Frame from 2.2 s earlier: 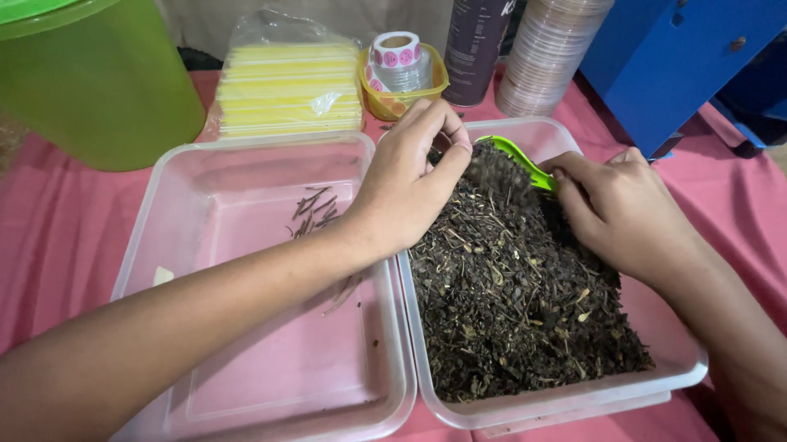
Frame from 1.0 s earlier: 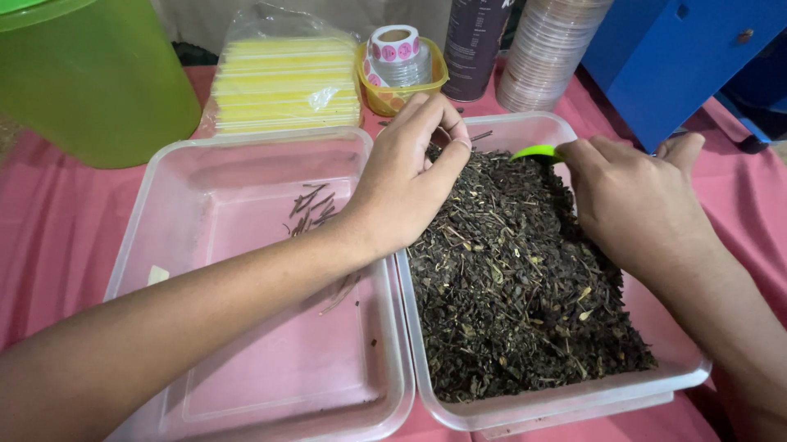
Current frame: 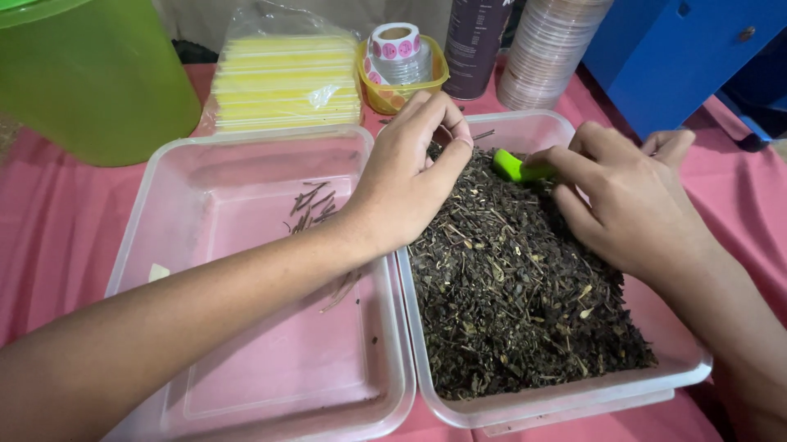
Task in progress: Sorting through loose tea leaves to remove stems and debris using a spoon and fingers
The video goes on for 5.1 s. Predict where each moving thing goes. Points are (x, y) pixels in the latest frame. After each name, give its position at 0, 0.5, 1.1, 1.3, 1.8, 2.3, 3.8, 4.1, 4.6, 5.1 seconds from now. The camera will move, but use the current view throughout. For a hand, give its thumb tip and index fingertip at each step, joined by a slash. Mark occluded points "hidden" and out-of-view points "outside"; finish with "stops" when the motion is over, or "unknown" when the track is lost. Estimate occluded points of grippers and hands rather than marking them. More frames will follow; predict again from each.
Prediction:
green plastic spoon: (521, 169) (591, 143) (628, 255) (611, 291) (632, 263) (616, 288) (570, 249) (578, 199) (599, 321) (518, 296)
right hand: (561, 180)/(535, 166) (660, 118)/(622, 122) (624, 224)/(648, 248) (588, 261)/(593, 273) (616, 250)/(641, 251) (607, 267)/(641, 274) (589, 185)/(580, 206) (630, 135)/(620, 166) (583, 283)/(603, 311) (535, 256)/(534, 269)

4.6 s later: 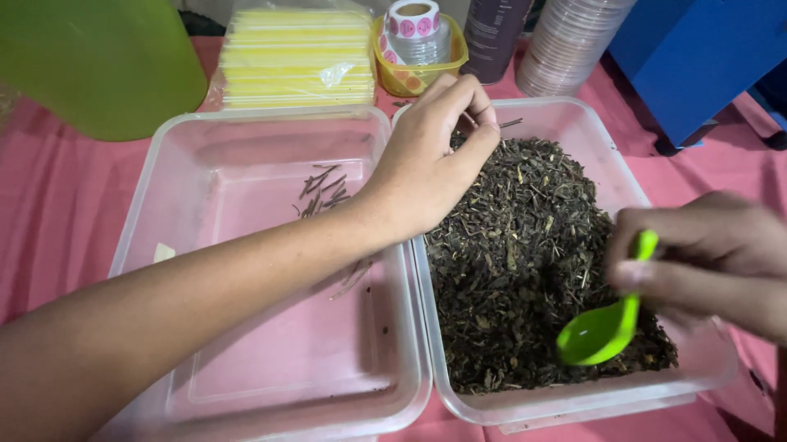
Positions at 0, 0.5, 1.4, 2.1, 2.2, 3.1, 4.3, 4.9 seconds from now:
green plastic spoon: (622, 319) (538, 290) (549, 325) (618, 210) (642, 257) (664, 205) (627, 161) (621, 199)
left hand: (490, 128)/(486, 135) (489, 128)/(486, 134) (492, 130)/(482, 145) (502, 140)/(496, 138) (523, 156)/(517, 149) (529, 165)/(523, 158) (522, 158)/(514, 160) (520, 157)/(509, 160)
right hand: (608, 278)/(626, 309) (559, 248)/(556, 262) (585, 281)/(564, 293) (692, 148)/(674, 174) (698, 180)/(685, 207) (734, 122)/(700, 166) (671, 171)/(642, 153) (655, 196)/(625, 196)

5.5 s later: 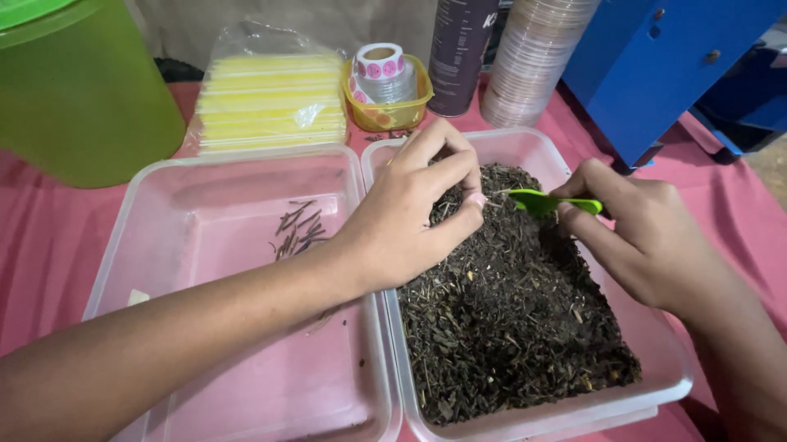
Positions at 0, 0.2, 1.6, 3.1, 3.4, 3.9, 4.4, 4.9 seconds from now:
green plastic spoon: (553, 203) (554, 208) (566, 190) (543, 188) (557, 182) (539, 176) (530, 189) (547, 153)
left hand: (478, 197)/(467, 200) (479, 198)/(469, 200) (477, 199)/(472, 194) (459, 180)/(454, 178) stops
right hand: (565, 207)/(560, 205) (566, 209)/(558, 215) (595, 171)/(577, 188) (578, 181)/(541, 175) (621, 188)/(572, 173) (555, 203)/(544, 178) (555, 192)/(539, 195) (563, 180)/(557, 162)

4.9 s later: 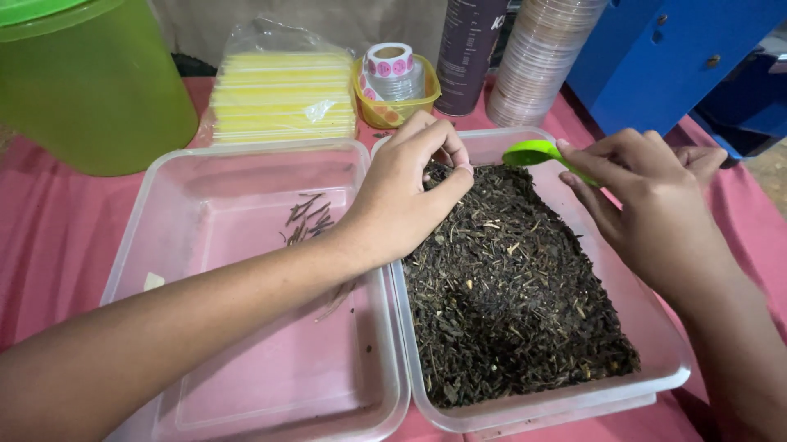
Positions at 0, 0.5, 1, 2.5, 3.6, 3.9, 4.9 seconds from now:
green plastic spoon: (551, 151) (536, 178) (536, 176) (541, 144) (549, 192) (558, 187) (543, 192)
left hand: (466, 170)/(461, 171) (464, 170)/(457, 170) (462, 170)/(459, 171) (459, 165)/(456, 169) (463, 168)/(457, 174) (461, 169)/(457, 175) (491, 205)/(492, 195)
right hand: (566, 177)/(560, 160) (550, 172)/(540, 184) (550, 170)/(532, 176) (586, 150)/(558, 132) (571, 167)/(541, 183) (593, 156)/(558, 170) (574, 171)/(547, 188)

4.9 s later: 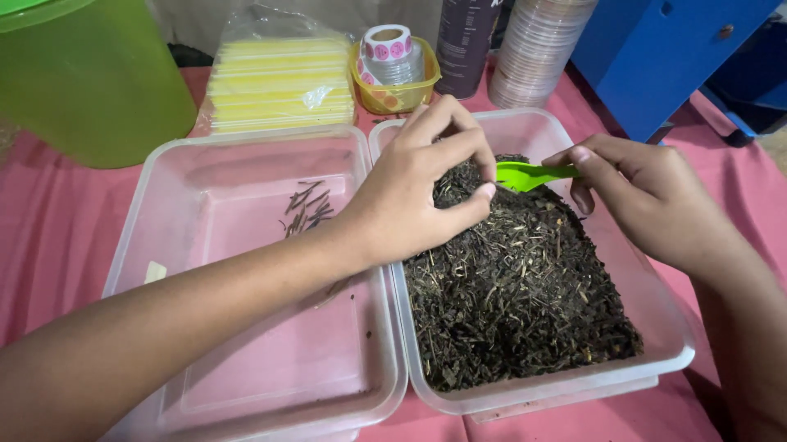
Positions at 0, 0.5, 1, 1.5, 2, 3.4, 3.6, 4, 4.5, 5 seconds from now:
thin brown tea stem: hidden hidden (509, 195) (511, 191) (511, 188) hidden hidden (341, 197) stops
left hand: (488, 187)/(487, 177) (494, 190)/(488, 183) (498, 195)/(494, 188) (501, 190)/(495, 179) (502, 188)/(491, 179) (344, 177)/(327, 160) (389, 162)/(398, 130) (550, 239)/(549, 199) (527, 207)/(538, 189) (501, 171)/(502, 174)
right hand: (576, 151)/(548, 170) (560, 182)/(541, 162) (525, 204)/(529, 202) (526, 199)/(534, 189) (528, 196)/(533, 191) (440, 158)/(444, 142) (522, 200)/(522, 183) (560, 244)/(564, 204) (595, 172)/(601, 174) (537, 267)/(508, 238)

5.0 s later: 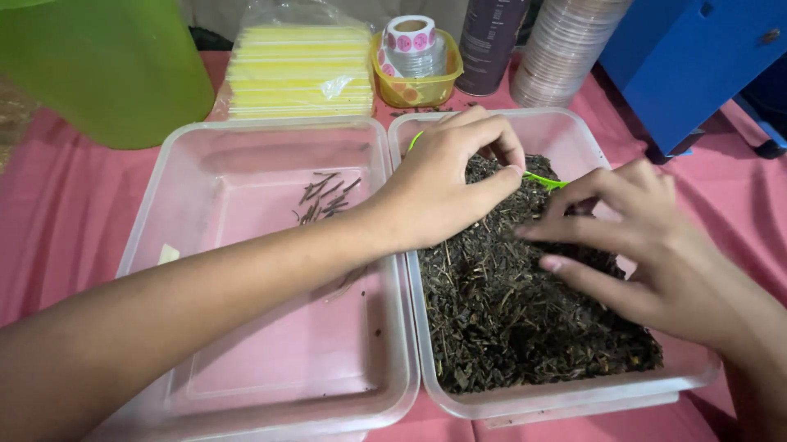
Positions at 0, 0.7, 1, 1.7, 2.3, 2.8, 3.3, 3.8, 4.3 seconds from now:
left hand: (516, 170)/(516, 174) (519, 193)/(516, 192) (522, 202)/(518, 197) (544, 235)/(532, 219) (533, 215)/(528, 210) (529, 201)/(524, 199) (528, 201)/(523, 200) (526, 206)/(521, 200) (526, 214)/(522, 203)
right hand: (547, 271)/(519, 240) (559, 234)/(541, 221) (554, 240)/(545, 228) (571, 222)/(567, 220) (598, 196)/(576, 184) (563, 228)/(552, 211) (577, 214)/(560, 208) (580, 227)/(547, 227) (589, 208)/(570, 199)

